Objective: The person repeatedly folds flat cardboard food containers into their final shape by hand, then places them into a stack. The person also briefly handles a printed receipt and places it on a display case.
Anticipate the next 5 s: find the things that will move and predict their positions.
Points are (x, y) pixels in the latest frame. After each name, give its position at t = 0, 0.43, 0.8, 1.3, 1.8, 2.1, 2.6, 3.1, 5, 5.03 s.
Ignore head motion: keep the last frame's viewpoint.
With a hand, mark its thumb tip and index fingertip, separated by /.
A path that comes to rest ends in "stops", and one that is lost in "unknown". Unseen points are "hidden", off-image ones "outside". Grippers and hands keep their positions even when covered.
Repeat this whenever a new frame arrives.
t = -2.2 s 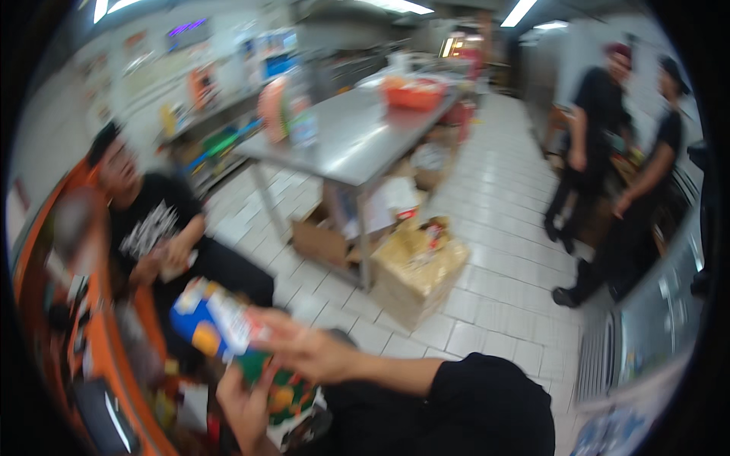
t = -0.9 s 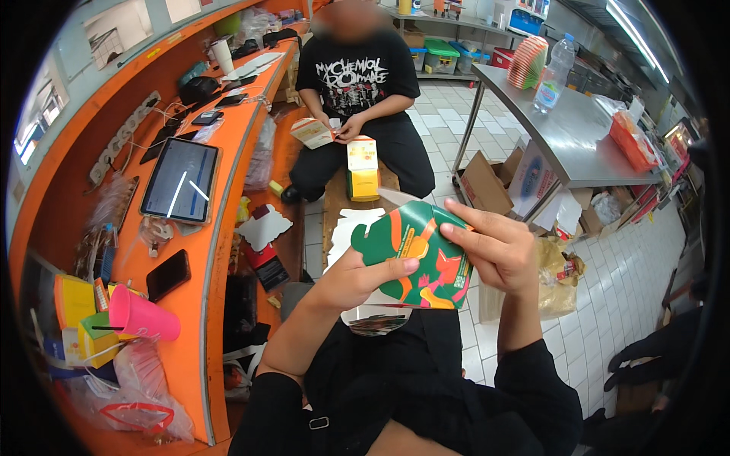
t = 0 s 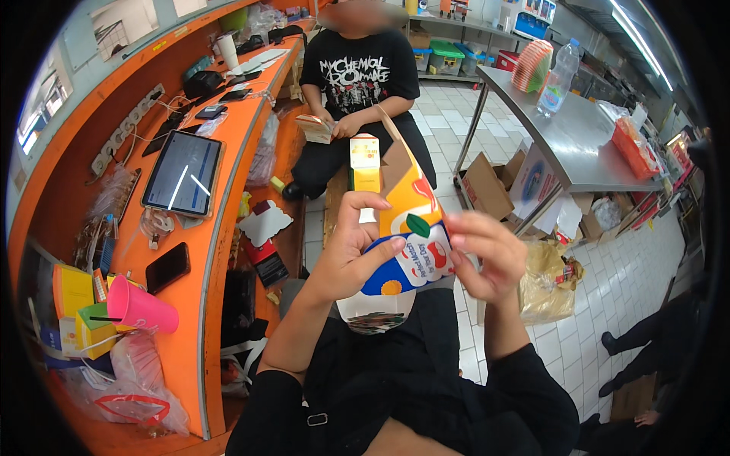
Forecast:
colorful printed cardboard food container: (405, 228) (385, 238) (384, 253) (389, 252) (386, 234) (375, 233) (384, 228) (406, 229) (375, 238) (375, 238)
left hand: (399, 242)/(379, 201) (406, 259)/(406, 220) (388, 305)/(404, 235) (402, 316)/(417, 254) (356, 254)/(374, 243) (363, 268)/(377, 259) (358, 264)/(372, 248) (373, 267)/(384, 257) (342, 252)/(331, 221) (341, 252)/(330, 222)
right hand: (450, 254)/(452, 236) (418, 260)/(409, 228) (412, 293)/(402, 265) (429, 301)/(415, 284) (417, 273)/(432, 261) (423, 269)/(438, 269) (425, 267)/(436, 263) (440, 276)/(472, 187) (563, 396)/(567, 377) (564, 394)/(569, 375)

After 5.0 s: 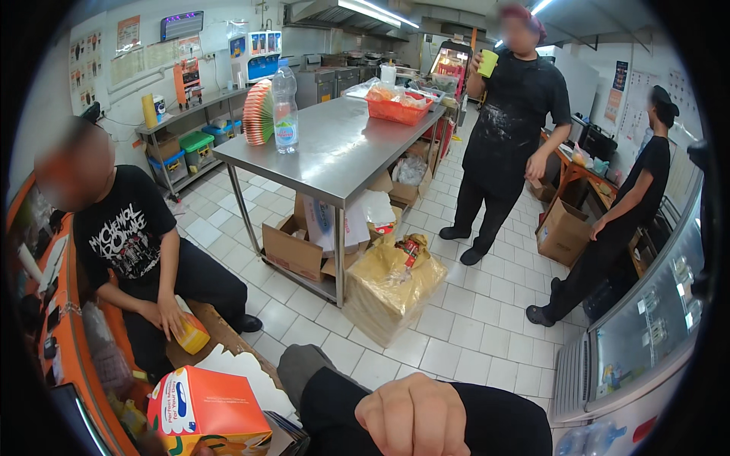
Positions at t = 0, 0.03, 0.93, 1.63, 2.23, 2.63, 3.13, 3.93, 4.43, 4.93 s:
colorful printed cardboard food container: (211, 413) (211, 412) (205, 421) (203, 406) (200, 412) (196, 423) (198, 437) (196, 442) (195, 442) (183, 438)
left hand: (201, 444)/(173, 426) (201, 444)/(173, 426) (199, 451)/(172, 434) (196, 429)/(173, 410) (193, 435)/(168, 415) (191, 448)/(166, 430) outside outside stops

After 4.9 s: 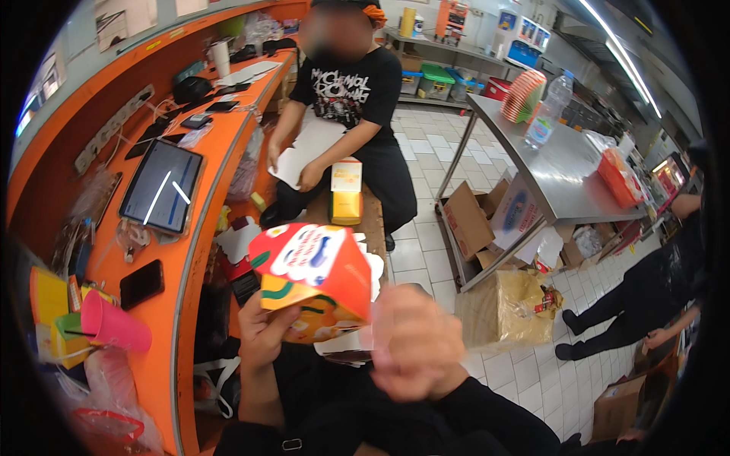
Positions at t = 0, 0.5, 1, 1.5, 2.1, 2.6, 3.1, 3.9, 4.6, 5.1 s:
colorful printed cardboard food container: (313, 279) (334, 289) (327, 287) (335, 294) (401, 285) (366, 324) (393, 379) (349, 322) (343, 325) (343, 325)
colorful printed cardboard food container: (360, 266) (360, 266) (360, 266) (360, 266) (360, 266) (360, 266) (360, 266) (360, 266) (360, 266) (343, 275)
stack of nested folded food containers: (348, 348) (348, 348) (348, 348) (348, 348) (348, 348) (348, 348) (348, 348) (352, 354) (341, 306) (341, 306)
left hand: (296, 309)/(295, 288) (313, 354)/(345, 278) (336, 316)/(348, 290) (345, 337)/(364, 291) (343, 348)/(322, 295) (329, 378)/(354, 315) (359, 376)/(380, 365) (342, 369)/(329, 341) (310, 287)/(293, 273) (327, 294)/(306, 278)
right hand: (376, 374)/(375, 357) (375, 249)/(371, 242) (372, 279)/(356, 260) (380, 313)/(363, 231) (428, 315)/(440, 236) (425, 364)/(405, 268) (420, 357)/(371, 320) (360, 351)/(378, 292) (411, 277)/(407, 272) (360, 292)/(369, 290)

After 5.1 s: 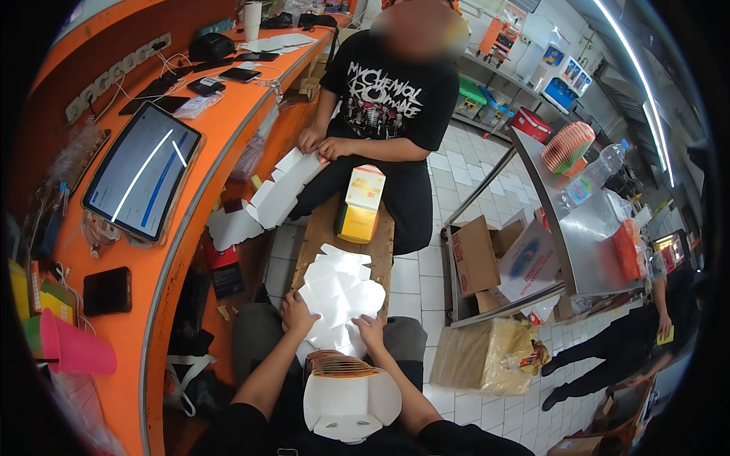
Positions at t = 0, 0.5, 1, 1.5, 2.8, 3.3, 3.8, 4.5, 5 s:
colorful printed cardboard food container: (339, 299) (346, 275) (369, 260) (347, 236) (358, 296) (339, 241) (345, 265) (340, 292) (340, 277)
left hand: (317, 316)/(297, 293) (308, 274)/(299, 254) (306, 263)/(293, 240) (307, 274)/(280, 248) (330, 303)/(302, 275) (337, 304)/(352, 271) (350, 299)/(364, 286) (341, 295)/(356, 279) (343, 296)/(356, 285)
right hand: (354, 321)/(362, 319) (406, 298)/(402, 287) (414, 288)/(433, 269) (393, 297)/(416, 281) (412, 300)/(417, 299) (377, 300)/(395, 285) (380, 299)/(395, 300) (382, 299)/(389, 292) (381, 299)/(387, 296)

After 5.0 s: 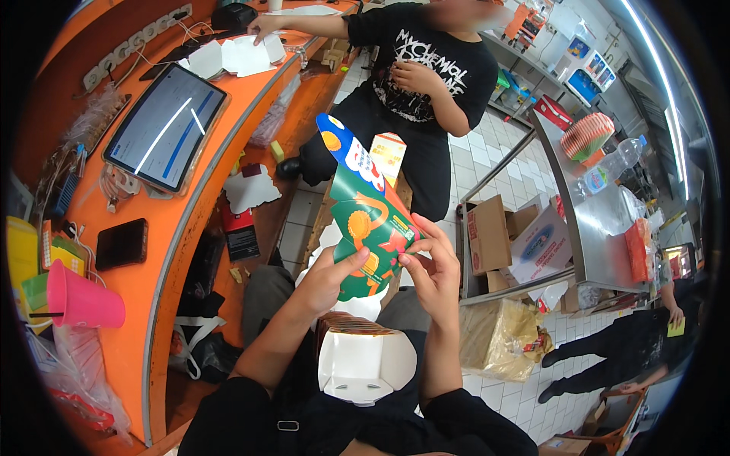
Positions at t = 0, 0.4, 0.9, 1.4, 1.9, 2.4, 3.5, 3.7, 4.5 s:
colorful printed cardboard food container: (368, 217) (367, 236) (356, 237) (377, 248) (374, 276) (380, 277) (388, 287) (388, 267) (387, 220)
left hand: (363, 250)/(376, 242) (362, 261)/(382, 243) (358, 248)/(358, 216) (339, 287)/(391, 240) (372, 276)/(383, 252) (382, 283)/(394, 255) (393, 269)/(417, 212) (390, 259)/(414, 194) (385, 220)/(404, 197)
right hand: (400, 256)/(406, 254) (399, 262)/(430, 205) (390, 267)/(399, 232) (418, 231)/(416, 225) (413, 265)/(409, 251) (423, 273)/(418, 255) (448, 291)/(449, 241) (444, 276)/(438, 233) (404, 215)/(401, 184)

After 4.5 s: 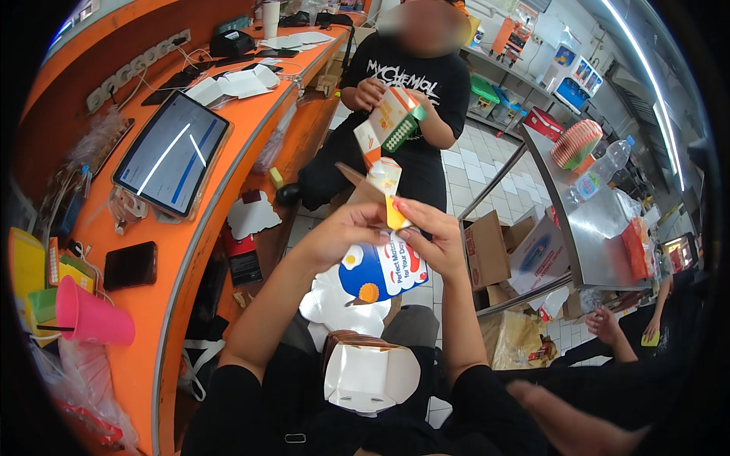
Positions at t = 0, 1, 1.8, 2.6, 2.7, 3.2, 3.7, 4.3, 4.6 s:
colorful printed cardboard food container: (370, 377) (370, 377) (370, 377) (370, 377) (370, 377) (370, 377) (370, 377) (353, 338) (349, 316)
colorful printed cardboard food container: (386, 239) (375, 223) (389, 243) (388, 293) (389, 295) (394, 288) (434, 297) (416, 294) (449, 295)
stack of nested folded food containers: (363, 342) (363, 342) (363, 342) (363, 342) (363, 342) (363, 342) (363, 342) (347, 366) (347, 348)
left hand: (384, 240)/(400, 218) (373, 256)/(383, 245) (378, 261)/(377, 244) (390, 299)/(398, 272) (392, 302)/(400, 276) (398, 320)/(409, 271) (334, 315)/(307, 273) (366, 382)/(335, 346) (308, 361)/(330, 327)
right hand: (401, 234)/(397, 206) (392, 258)/(405, 261) (389, 290)/(430, 217) (429, 269)/(418, 261) (431, 272)/(419, 264) (430, 284)/(435, 248) (462, 325)/(466, 242) (450, 317)/(426, 284) (488, 332)/(461, 284)

